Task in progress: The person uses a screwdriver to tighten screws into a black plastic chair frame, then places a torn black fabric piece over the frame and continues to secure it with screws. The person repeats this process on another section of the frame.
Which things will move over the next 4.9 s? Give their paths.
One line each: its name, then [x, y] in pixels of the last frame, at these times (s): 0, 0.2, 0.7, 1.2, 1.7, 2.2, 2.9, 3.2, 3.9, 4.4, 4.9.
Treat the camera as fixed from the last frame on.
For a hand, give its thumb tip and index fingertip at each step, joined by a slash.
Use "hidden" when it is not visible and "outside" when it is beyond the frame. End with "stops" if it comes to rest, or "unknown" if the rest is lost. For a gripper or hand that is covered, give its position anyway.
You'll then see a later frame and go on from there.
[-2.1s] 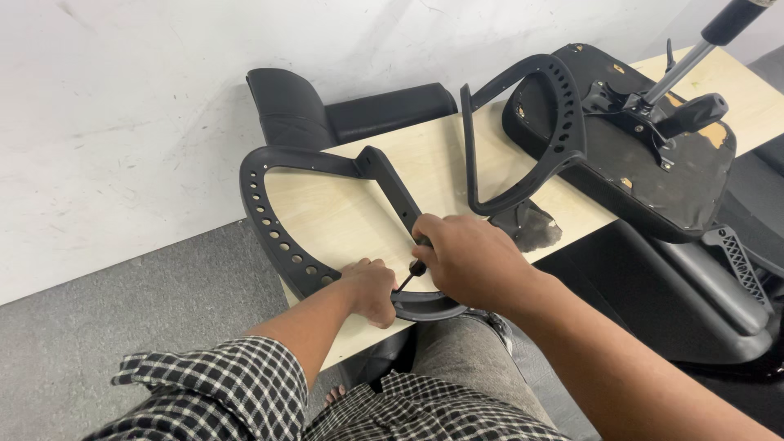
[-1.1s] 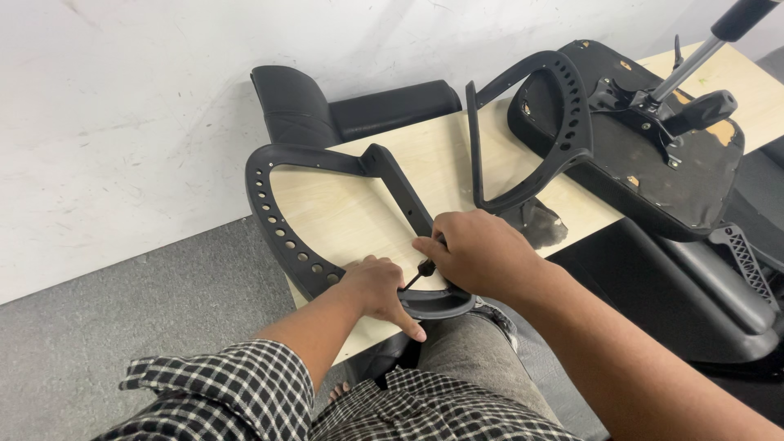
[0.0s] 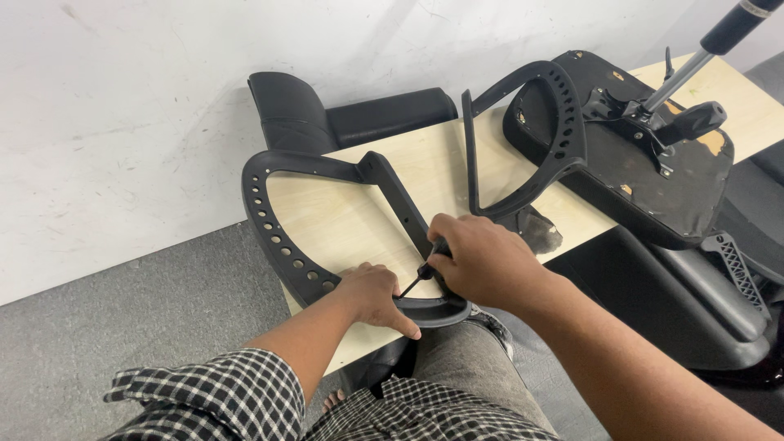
black-handled screwdriver: [428, 269] [449, 261] [470, 266] [435, 292] [429, 285] [426, 284] [426, 285] [427, 286] [447, 268] [444, 278] [439, 287]
small screw: hidden hidden hidden hidden hidden hidden hidden hidden [368, 272] [352, 270] [335, 274]
left hand: [415, 343]/[391, 298] [420, 339]/[391, 299] [395, 303]/[397, 295] [397, 292]/[405, 291] [390, 303]/[399, 299] [388, 311]/[387, 297] [382, 297]/[384, 298] [395, 274]/[393, 280] [359, 270]/[361, 274] [351, 272]/[349, 272] [329, 277]/[326, 279]
right hand: [428, 260]/[435, 245] [464, 238]/[470, 243] [505, 251]/[504, 259] [453, 306]/[465, 300] [441, 297]/[454, 299] [442, 299]/[457, 302] [442, 301]/[457, 305] [445, 301]/[452, 308] [473, 273]/[477, 258] [483, 282]/[481, 268] [492, 287]/[480, 277]

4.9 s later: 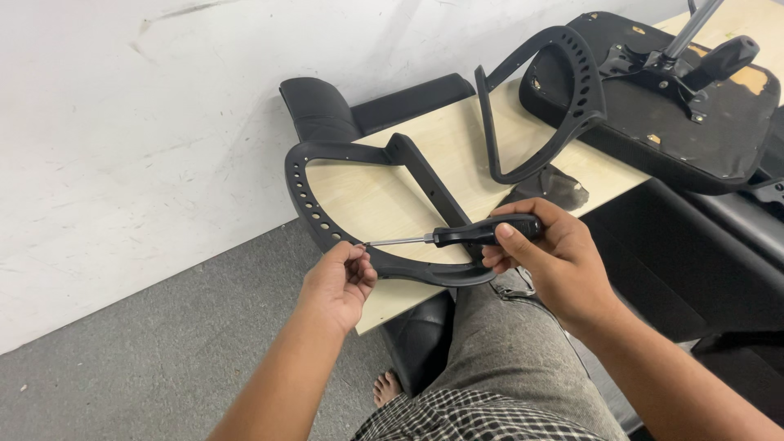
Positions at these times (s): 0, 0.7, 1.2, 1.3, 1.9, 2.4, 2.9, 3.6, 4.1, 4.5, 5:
black-handled screwdriver: [454, 235] [499, 242] [518, 260] [520, 262] [544, 276] [596, 309] [633, 319] [449, 254] [422, 239] [428, 242] [428, 242]
small screw: [365, 245] [360, 243] [356, 243] [355, 240] [345, 236] [352, 232] [361, 238] [350, 251] [363, 255] [385, 262] [397, 260]
left hand: [360, 248]/[357, 250] [355, 245]/[353, 243] [351, 248]/[350, 244] [349, 246]/[347, 240] [337, 236]/[343, 241] [345, 240]/[347, 230] [352, 243]/[355, 236] [341, 256]/[343, 244] [356, 258]/[358, 251] [377, 262]/[379, 258] [391, 261]/[393, 258]
right hand: [503, 227]/[493, 223] [521, 207]/[504, 208] [522, 202]/[504, 205] [525, 200]/[506, 204] [539, 192]/[517, 191] [542, 201]/[526, 191] [545, 204]/[528, 194] [466, 228]/[453, 233] [444, 257]/[446, 239] [496, 220]/[497, 228] [511, 221]/[508, 227]

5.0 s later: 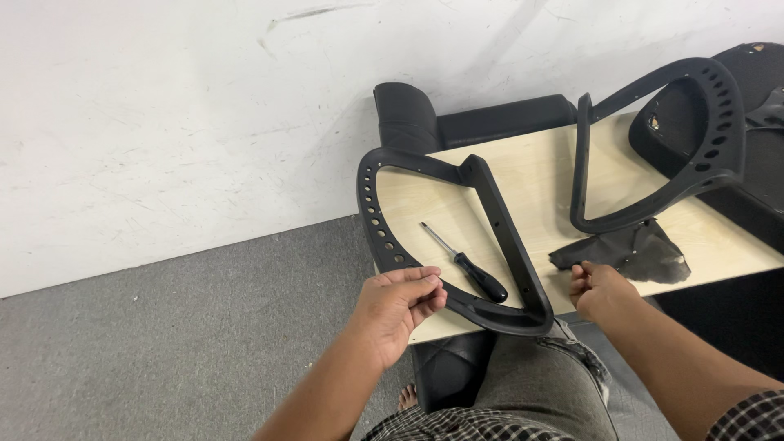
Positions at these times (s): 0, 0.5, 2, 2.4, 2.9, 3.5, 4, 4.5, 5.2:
torn black fabric piece: [625, 254] [618, 247] [458, 275] [416, 268] [414, 296] [415, 286] [413, 294] [417, 289] [414, 295]
small screw: [441, 278] [438, 280] [453, 242] [433, 239] [431, 254] [435, 257] [438, 261] [440, 267] [440, 272]
left hand: [434, 277]/[438, 275] [431, 279]/[434, 276] [444, 246]/[452, 244] [424, 239]/[431, 234] [428, 256]/[414, 241] [432, 257]/[392, 232] [432, 260]/[428, 259] [434, 264]/[430, 265] [437, 272]/[436, 275]
right hand: [586, 263]/[582, 268] [620, 261]/[617, 267] [509, 252]/[476, 245] [483, 223]/[484, 214] [436, 261]/[430, 249] [443, 261]/[444, 254] [445, 266]/[447, 262] [448, 275]/[448, 269] [449, 281]/[450, 275]

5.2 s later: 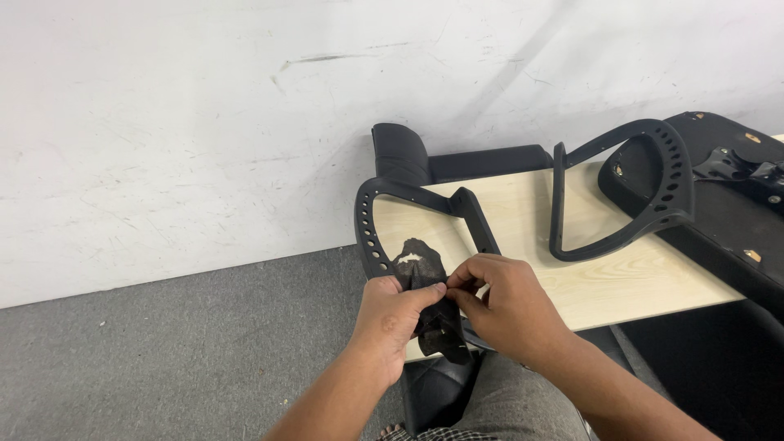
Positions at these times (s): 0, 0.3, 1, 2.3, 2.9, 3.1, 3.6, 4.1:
torn black fabric piece: [432, 300] [433, 300] [438, 299] [447, 297] [450, 298] [450, 298] [457, 300] [454, 307]
left hand: [443, 288]/[441, 291] [443, 287]/[440, 292] [445, 288]/[446, 291] [446, 295]/[438, 308] [450, 298]/[441, 306] [450, 298]/[443, 304] [461, 298]/[451, 306] [453, 301]/[446, 309]
right hand: [454, 297]/[455, 291] [454, 294]/[454, 290] [451, 295]/[453, 242] [452, 300]/[450, 293] [452, 302]/[450, 291] [453, 301]/[451, 291] [459, 304]/[460, 293] [462, 306]/[461, 303]

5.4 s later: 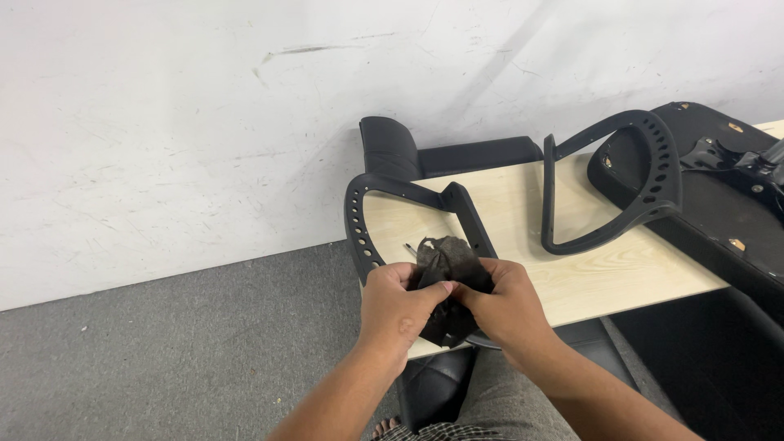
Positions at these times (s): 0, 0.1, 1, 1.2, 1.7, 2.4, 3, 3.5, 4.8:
torn black fabric piece: [448, 287] [449, 287] [452, 281] [452, 281] [454, 282] [448, 265] [450, 273] [453, 258] [455, 264]
left hand: [452, 283]/[446, 290] [450, 286]/[441, 287] [441, 278]/[440, 283] [441, 280]/[437, 292] [441, 285]/[437, 295] [451, 272]/[441, 278] [441, 261]/[427, 281] [445, 250]/[432, 266] [452, 259]/[449, 263]
right hand: [449, 284]/[445, 281] [448, 281]/[445, 280] [451, 278]/[452, 276] [451, 279]/[451, 276] [449, 283]/[451, 283] [449, 268]/[453, 262] [450, 261]/[450, 268] [452, 251]/[448, 257] [458, 257]/[461, 259]

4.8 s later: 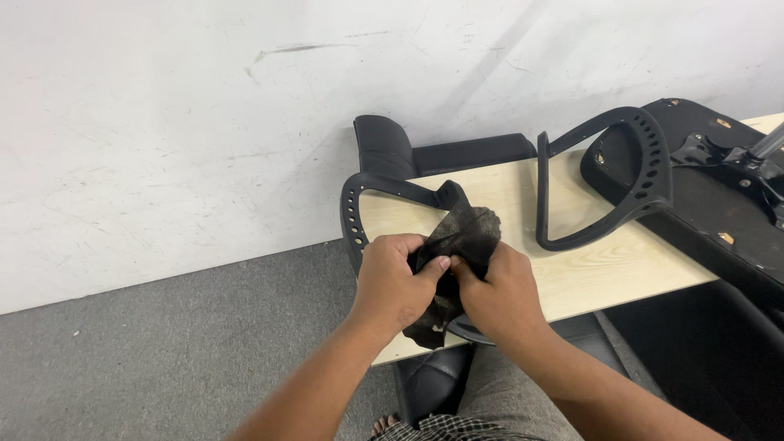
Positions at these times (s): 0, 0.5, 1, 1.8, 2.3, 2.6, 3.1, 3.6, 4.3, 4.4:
left hand: [448, 259]/[444, 263] [443, 256]/[433, 265] [442, 256]/[431, 267] [437, 252]/[436, 259] [433, 258]/[431, 268] [423, 253]/[429, 256] [418, 249]/[421, 250] [432, 251]/[429, 252] [426, 246]/[428, 246] [426, 245]/[426, 246]
right hand: [454, 257]/[457, 259] [450, 255]/[446, 258] [450, 249]/[447, 253] [452, 245]/[447, 248] [447, 255]/[446, 257] [451, 256]/[444, 243] [465, 265]/[463, 261] [466, 265]/[462, 259] [476, 256]/[473, 254] [476, 257]/[473, 254]

